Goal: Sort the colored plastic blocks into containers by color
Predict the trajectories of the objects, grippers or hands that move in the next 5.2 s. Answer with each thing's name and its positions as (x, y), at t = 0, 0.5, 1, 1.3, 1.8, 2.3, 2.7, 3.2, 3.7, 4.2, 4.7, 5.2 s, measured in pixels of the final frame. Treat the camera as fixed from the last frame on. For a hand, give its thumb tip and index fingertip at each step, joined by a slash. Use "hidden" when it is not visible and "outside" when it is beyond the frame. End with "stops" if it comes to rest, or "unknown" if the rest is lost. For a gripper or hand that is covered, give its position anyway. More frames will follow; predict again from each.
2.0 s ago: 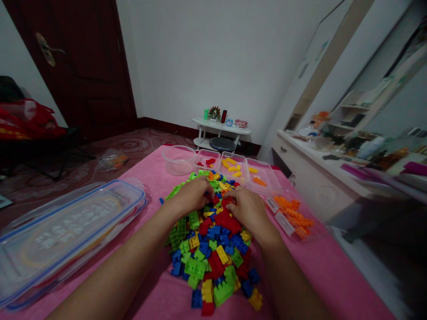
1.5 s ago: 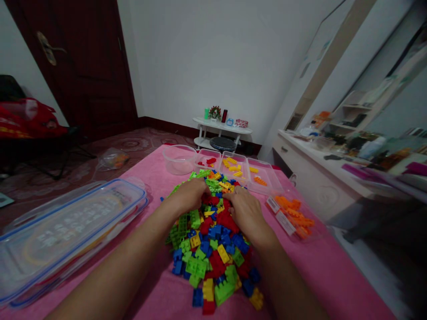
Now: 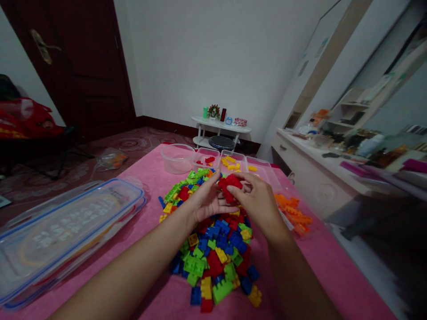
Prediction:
bunch of red blocks: (229, 187) (210, 179) (210, 180) (213, 183) (226, 190) (224, 190) (212, 183) (216, 186) (218, 185) (193, 147) (176, 139) (205, 151)
left hand: (223, 171)/(233, 184) (212, 166)/(217, 173) (212, 167)/(215, 172) (215, 172)/(216, 174) (226, 181)/(230, 181) unknown
right hand: (230, 187)/(230, 176) (237, 231)/(234, 218) (227, 211)/(225, 204) (230, 202)/(227, 197) (231, 188)/(227, 179) (233, 187)/(226, 178) (229, 199)/(227, 195) (225, 190)/(225, 178) (229, 185)/(230, 171) (243, 174)/(246, 164) (242, 175)/(241, 171) (241, 177)/(238, 176)

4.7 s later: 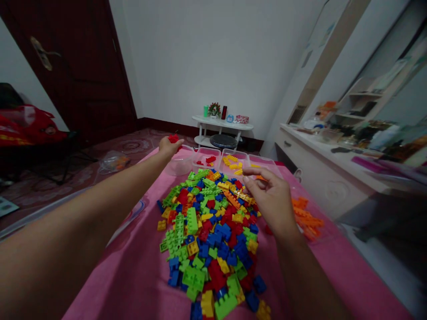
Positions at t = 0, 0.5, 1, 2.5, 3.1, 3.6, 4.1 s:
bunch of red blocks: (173, 140) (205, 150) (210, 161) stops
left hand: (186, 141)/(179, 142) (216, 156)/(209, 155) unknown

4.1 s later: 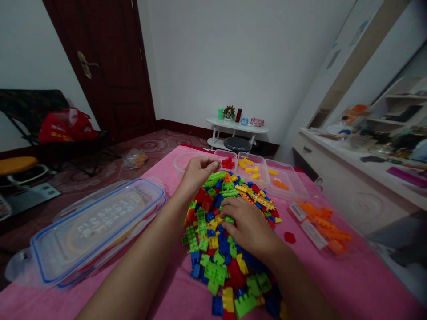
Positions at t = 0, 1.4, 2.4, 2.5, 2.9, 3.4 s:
bunch of green blocks: hidden (241, 198) (256, 195) (253, 194) (243, 196) (247, 190)
left hand: (221, 163)/(221, 165) (249, 189)/(244, 189) (236, 191)/(238, 189) (237, 186)/(238, 185) (241, 183)/(239, 183) (249, 184)/(243, 179)
right hand: (225, 223)/(220, 222) (250, 204)/(247, 203) (266, 204)/(264, 202) (262, 204)/(260, 202) (255, 206)/(253, 204) (255, 198)/(256, 197)

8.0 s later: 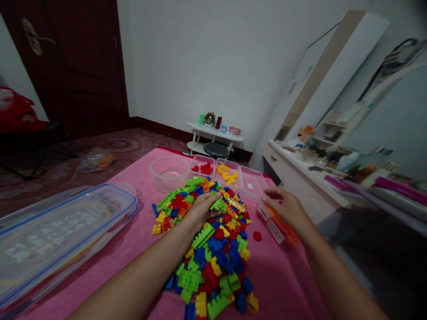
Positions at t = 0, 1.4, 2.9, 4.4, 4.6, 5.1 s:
bunch of green blocks: hidden hidden (205, 207) (249, 184) stops
small green block: hidden hidden hidden (221, 214) (226, 206) (223, 207)
right hand: (262, 199)/(264, 194) (242, 183)/(242, 178) (208, 213)/(206, 204) (221, 217)/(216, 208) (223, 208)/(220, 202) (218, 213)/(218, 203)

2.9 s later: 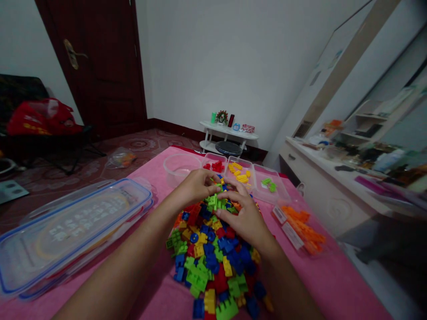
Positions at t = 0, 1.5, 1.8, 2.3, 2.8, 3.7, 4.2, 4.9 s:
bunch of green blocks: (215, 204) (262, 182) stops
small green block: hidden (232, 212) (237, 204) (234, 205) hidden hidden hidden hidden
left hand: (219, 189)/(221, 184) (219, 206)/(227, 200) (219, 199)/(225, 198) (234, 202)/(233, 200) (226, 201)/(229, 199) (222, 201)/(220, 201) (240, 198)/(233, 188) (221, 199)/(220, 197)
right hand: (217, 210)/(216, 201) (231, 216)/(226, 206) (234, 206)/(231, 200) (228, 211)/(228, 201) (265, 189)/(266, 182) (237, 206)/(229, 198) (230, 207)/(229, 197) (278, 188)/(284, 177)

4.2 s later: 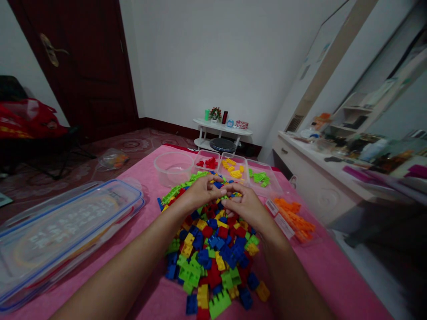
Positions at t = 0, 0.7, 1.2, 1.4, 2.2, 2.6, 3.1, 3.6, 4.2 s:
left hand: (231, 193)/(225, 183) (214, 195)/(212, 193) (206, 213)/(205, 210) (202, 214)/(204, 211) (207, 204)/(210, 197) (203, 202)/(205, 203) (192, 201)/(197, 201) (202, 209)/(199, 209) (209, 211)/(207, 209)
right hand: (221, 202)/(221, 192) (269, 181)/(274, 170) (231, 225)/(222, 218) (231, 227)/(223, 217) (221, 215)/(219, 207) (220, 209)/(215, 205) (204, 225)/(198, 219) (217, 219)/(212, 221) (216, 218)/(212, 218)

